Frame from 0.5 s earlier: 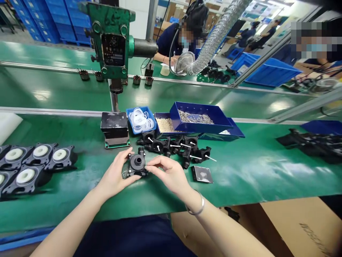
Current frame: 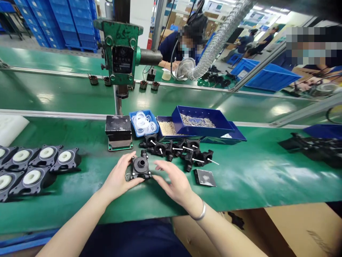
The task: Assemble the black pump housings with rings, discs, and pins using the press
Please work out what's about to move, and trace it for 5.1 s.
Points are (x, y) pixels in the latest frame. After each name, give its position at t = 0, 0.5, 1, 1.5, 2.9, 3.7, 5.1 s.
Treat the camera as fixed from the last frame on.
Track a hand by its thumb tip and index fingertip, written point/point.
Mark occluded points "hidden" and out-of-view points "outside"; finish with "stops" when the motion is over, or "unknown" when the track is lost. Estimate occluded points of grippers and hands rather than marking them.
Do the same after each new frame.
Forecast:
assembled black pump housing: (141, 166) (160, 172) (273, 148) hidden hidden hidden hidden
black pump base with white disc: (66, 158) hidden hidden hidden (130, 174) (128, 177) (113, 125)
black pump cover with white pin: hidden hidden hidden hidden (154, 162) (131, 163) (113, 116)
right hand: (156, 178)/(154, 166) (157, 188)/(171, 167) (266, 146)/(283, 147) (241, 128)/(238, 129) (159, 152)/(153, 152) (129, 163)/(129, 158) unknown

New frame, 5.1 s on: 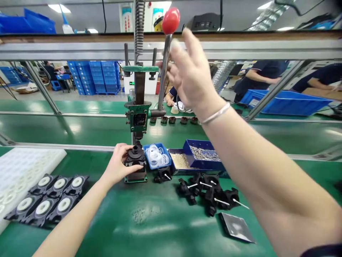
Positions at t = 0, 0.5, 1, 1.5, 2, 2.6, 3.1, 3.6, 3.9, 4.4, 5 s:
black pump base with white disc: (135, 160) (138, 156) (139, 149) (166, 203) (177, 206) stops
black pump cover with white pin: (135, 152) (138, 149) (139, 142) (165, 195) (177, 198) stops
press lever with red knob: (166, 61) (174, 129) (175, 131) (173, 55) stops
left hand: (141, 168)/(135, 150) (142, 158)/(136, 144) (143, 154)/(135, 140) (167, 207)/(163, 190) (172, 187)/(170, 168) (209, 152)/(203, 149) (203, 147)/(200, 146) (172, 188)/(170, 189) (171, 189)/(171, 189) (167, 196)/(174, 192) (203, 156)/(202, 153)
right hand: (174, 52)/(152, 58) (185, 170)/(191, 187) (174, 177)/(184, 187) (197, 136)/(199, 140) (200, 144)/(202, 145) (209, 147)/(211, 147) (229, 147)/(230, 143) (187, 204)/(190, 207) (188, 214)/(189, 216) (200, 219)/(192, 208) (211, 151)/(212, 153)

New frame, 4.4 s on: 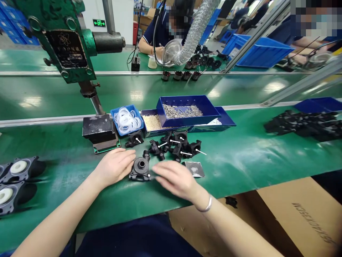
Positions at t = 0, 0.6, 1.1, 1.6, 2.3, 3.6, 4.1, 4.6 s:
black pump base with white disc: (141, 171) (141, 171) (141, 171) (141, 171) (141, 171) (251, 136) (274, 116) hidden
black pump cover with white pin: (141, 165) (141, 165) (141, 165) (141, 165) (141, 165) (263, 130) (280, 111) hidden
left hand: (131, 163)/(139, 157) (171, 116)/(171, 112) (181, 102)/(178, 103) (137, 165)/(138, 165) (131, 174)/(136, 173) unknown
right hand: (161, 176)/(153, 170) (180, 109)/(180, 111) (182, 107)/(182, 108) (172, 117)/(177, 119) (148, 158)/(149, 160) (247, 136)/(269, 125) (264, 116)/(279, 115) (253, 118)/(256, 122)

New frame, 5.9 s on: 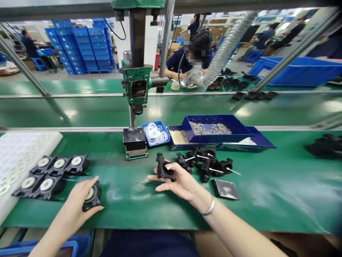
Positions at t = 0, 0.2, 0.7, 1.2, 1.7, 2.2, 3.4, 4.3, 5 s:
black pump base with white disc: (91, 196) (129, 189) (144, 180) (144, 180) (142, 183) (137, 184) (140, 190) (134, 130) (132, 132)
black pump cover with white pin: (165, 168) (167, 170) (168, 164) (166, 158) (145, 170) (146, 181) (146, 183) (135, 123) (133, 123)
press lever with red knob: (167, 36) (167, 36) (167, 36) (167, 36) hidden hidden hidden (170, 75) (170, 100)
left hand: (100, 201)/(97, 177) (135, 199)/(134, 173) (146, 191)/(144, 167) (149, 193)/(142, 164) (150, 197)/(135, 164) (152, 197)/(137, 163) (149, 201)/(144, 175) (140, 137)/(133, 122) (137, 136)/(130, 119)
right hand: (165, 165)/(162, 166) (168, 161)/(162, 165) (174, 161)/(168, 154) (171, 156)/(168, 156) (144, 167)/(150, 166) (143, 186)/(146, 181) (142, 187)/(146, 181) (220, 77)/(221, 114) (175, 144)/(180, 159)

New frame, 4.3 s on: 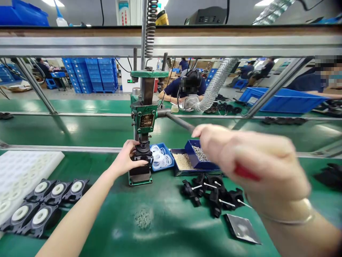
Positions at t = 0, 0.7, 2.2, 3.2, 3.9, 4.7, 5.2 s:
black pump base with white disc: (142, 156) (139, 158) (181, 208) stops
black pump cover with white pin: (142, 148) (141, 149) (182, 200) stops
press lever with red knob: (187, 126) (186, 141) (174, 81) stops
left hand: (147, 163)/(140, 146) (144, 162)/(137, 144) (200, 144)/(201, 141) (201, 157)/(197, 158) (174, 194)/(175, 195) (221, 151)/(217, 148) (217, 146)/(216, 147)
right hand: (236, 142)/(237, 165) (192, 186)/(198, 202) (223, 149)/(225, 151) (235, 160)/(233, 154) (194, 217)/(195, 218) (220, 151)/(225, 152) (235, 140)/(235, 142)

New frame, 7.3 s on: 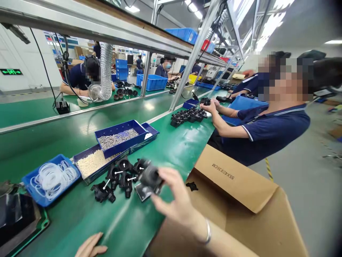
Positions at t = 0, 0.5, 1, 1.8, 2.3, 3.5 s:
black pump base with white disc: (151, 184) (171, 125) hidden hidden hidden hidden
black pump cover with white pin: (152, 176) (171, 122) hidden hidden hidden hidden
black pump cover with white pin: hidden hidden hidden (75, 231) (62, 240) outside
right hand: (156, 191)/(158, 170) (169, 122)/(171, 121) (118, 184)/(112, 181) (71, 238)/(67, 232) (62, 226)/(67, 223) outside

